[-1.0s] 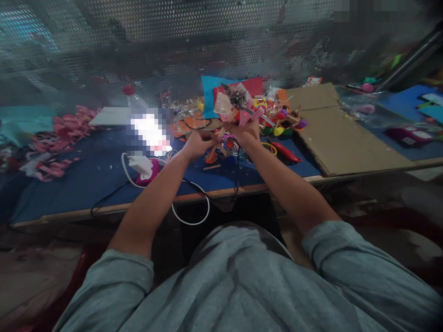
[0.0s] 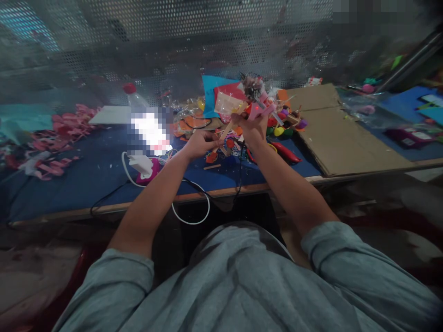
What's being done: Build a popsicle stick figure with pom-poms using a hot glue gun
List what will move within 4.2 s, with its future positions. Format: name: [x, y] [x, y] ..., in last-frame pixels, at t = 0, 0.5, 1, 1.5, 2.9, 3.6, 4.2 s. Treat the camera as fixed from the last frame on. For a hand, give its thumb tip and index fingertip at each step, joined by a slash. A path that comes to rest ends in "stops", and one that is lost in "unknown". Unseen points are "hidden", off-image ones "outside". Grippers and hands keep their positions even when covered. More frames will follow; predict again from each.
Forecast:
pink hot glue gun: [258, 111] [263, 109] [267, 107] [268, 107] [247, 117] [260, 110] [261, 110]
long wooden popsicle stick: [226, 132] [228, 128] [229, 127] [229, 127] [229, 102] [234, 112] [234, 115]
left hand: [228, 144]/[219, 148] [226, 144]/[219, 146] [224, 142]/[220, 144] [221, 141]/[219, 144] [222, 135]/[215, 137] [225, 140]/[215, 140] [226, 146]/[220, 126]
right hand: [230, 111]/[241, 106] [235, 108]/[244, 108] [240, 103]/[250, 105] [240, 103]/[250, 107] [218, 124]/[228, 120] [233, 109]/[237, 111] [234, 108]/[239, 113]

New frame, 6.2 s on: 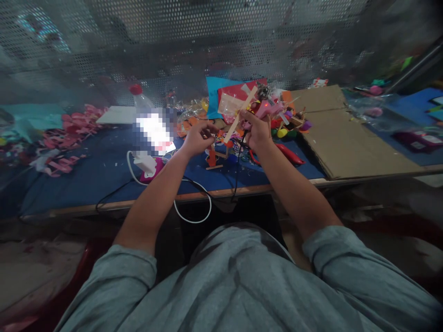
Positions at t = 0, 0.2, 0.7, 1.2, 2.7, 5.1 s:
pink hot glue gun: [267, 110] [267, 110] [261, 112] [250, 117] [256, 126] hidden
long wooden popsicle stick: [240, 114] [240, 114] [235, 118] [223, 130] [202, 108] [215, 113]
left hand: [213, 140]/[216, 132] [211, 137]/[213, 129] [210, 134]/[212, 131] [223, 135]/[218, 139] [207, 118]/[204, 130] [217, 128]/[214, 135]
right hand: [242, 106]/[244, 110] [242, 106]/[247, 109] [234, 113]/[242, 114] [223, 124]/[232, 116] [248, 141]/[251, 130] [226, 87]/[228, 95]

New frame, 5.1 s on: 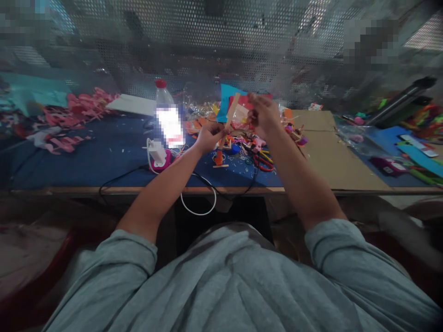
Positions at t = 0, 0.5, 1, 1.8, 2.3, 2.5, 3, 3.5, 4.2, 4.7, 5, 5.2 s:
long wooden popsicle stick: [230, 116] [234, 117] [237, 116] [241, 119] [245, 121] [252, 115] [248, 92] [255, 84] [242, 68] [249, 104] [246, 128] [243, 134]
left hand: [231, 129]/[224, 136] [234, 132]/[223, 139] [235, 139]/[224, 142] [229, 129]/[223, 133] [233, 134]/[222, 139] [235, 137]/[226, 139] [263, 167]/[269, 160] [279, 150]/[280, 149] [290, 167]/[294, 166] [235, 125]/[230, 136] [232, 143]/[228, 156] [229, 146]/[227, 156]
right hand: [243, 95]/[244, 102] [223, 122]/[232, 129] [233, 109]/[234, 114] [235, 115]/[239, 125] [230, 121]/[229, 132] [240, 106]/[234, 119] [250, 77]/[234, 91] [249, 83]/[236, 90] [234, 70]/[229, 69] [245, 101]/[233, 119] [234, 129]/[227, 142] [233, 135]/[226, 143]

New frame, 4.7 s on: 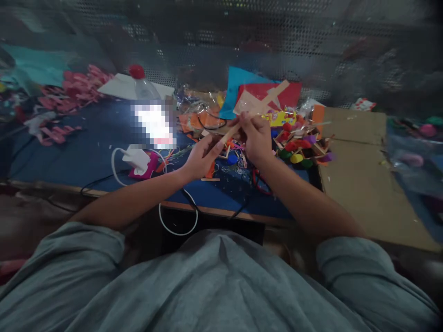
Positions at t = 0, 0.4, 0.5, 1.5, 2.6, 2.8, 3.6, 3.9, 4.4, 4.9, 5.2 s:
long wooden popsicle stick: [253, 113] [243, 145] [239, 152] [247, 149] [241, 155] [240, 154] [232, 154] [234, 152] [227, 157] stops
left hand: [226, 143]/[224, 149] [222, 163]/[217, 174] [217, 166]/[215, 175] [223, 161]/[214, 170] [218, 167]/[212, 175] [217, 167]/[207, 175] [217, 174]/[208, 183] [217, 169]/[211, 178] [212, 160]/[214, 145] [210, 155]/[209, 140] [207, 156]/[211, 138]
right hand: [244, 110]/[229, 129] [223, 148]/[217, 159] [222, 154]/[215, 161] [225, 155]/[223, 159] [222, 158]/[218, 164] [220, 160]/[217, 165] [231, 146]/[230, 160] [229, 150]/[227, 159] [224, 151]/[226, 161] stops

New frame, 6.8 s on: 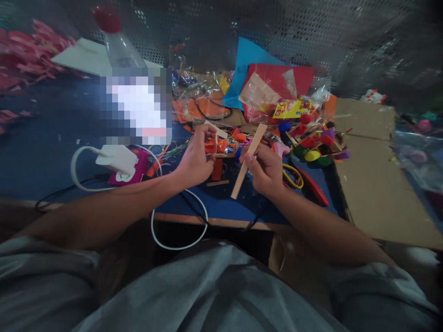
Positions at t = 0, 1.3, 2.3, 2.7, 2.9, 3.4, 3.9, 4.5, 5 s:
long wooden popsicle stick: [248, 160] [277, 143] [267, 146] [260, 157] [256, 160] [256, 172] [260, 169] [263, 178] [264, 179]
popsicle stick figure with orange and blue pom-poms: [221, 153] [231, 152] [235, 168] [234, 169] [233, 169] [235, 171] [239, 169] [247, 171] [246, 174]
left hand: [215, 156]/[215, 132] [220, 151]/[222, 134] [226, 158]/[232, 143] [227, 155]/[231, 146] [226, 154]/[229, 147] [228, 152]/[226, 147] [233, 150]/[227, 144] [237, 157]/[231, 147] [238, 159]/[235, 149]
right hand: [245, 156]/[241, 167] [270, 137]/[273, 148] [265, 138]/[260, 134] [255, 148]/[254, 145] [249, 153]/[250, 151] [246, 165]/[244, 161] [248, 160]/[246, 160] [243, 167]/[237, 164] [243, 168]/[234, 164]

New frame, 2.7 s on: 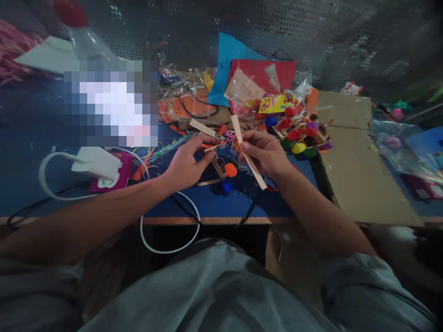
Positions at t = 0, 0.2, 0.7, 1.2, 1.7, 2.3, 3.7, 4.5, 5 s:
long wooden popsicle stick: [246, 153] [242, 157] [244, 168] [247, 166] [251, 173] [252, 175] [252, 170] [252, 179] [249, 169]
popsicle stick figure with orange and blue pom-poms: [221, 167] [220, 166] [223, 169] [226, 167] [233, 168] [232, 171] [232, 176] stops
left hand: [215, 153]/[218, 145] [214, 152]/[216, 146] [216, 150]/[214, 146] [219, 148]/[213, 142] [223, 154]/[218, 146] [225, 157]/[221, 147] [224, 157]/[222, 152] [224, 157]/[222, 152] [226, 159]/[224, 155]
right hand: [240, 144]/[240, 141] [235, 150]/[236, 148] [233, 162]/[232, 158] [235, 157]/[234, 157] [231, 165]/[225, 162] [231, 166]/[222, 162] [235, 178]/[225, 170] [232, 180]/[226, 172] [232, 181]/[225, 175]

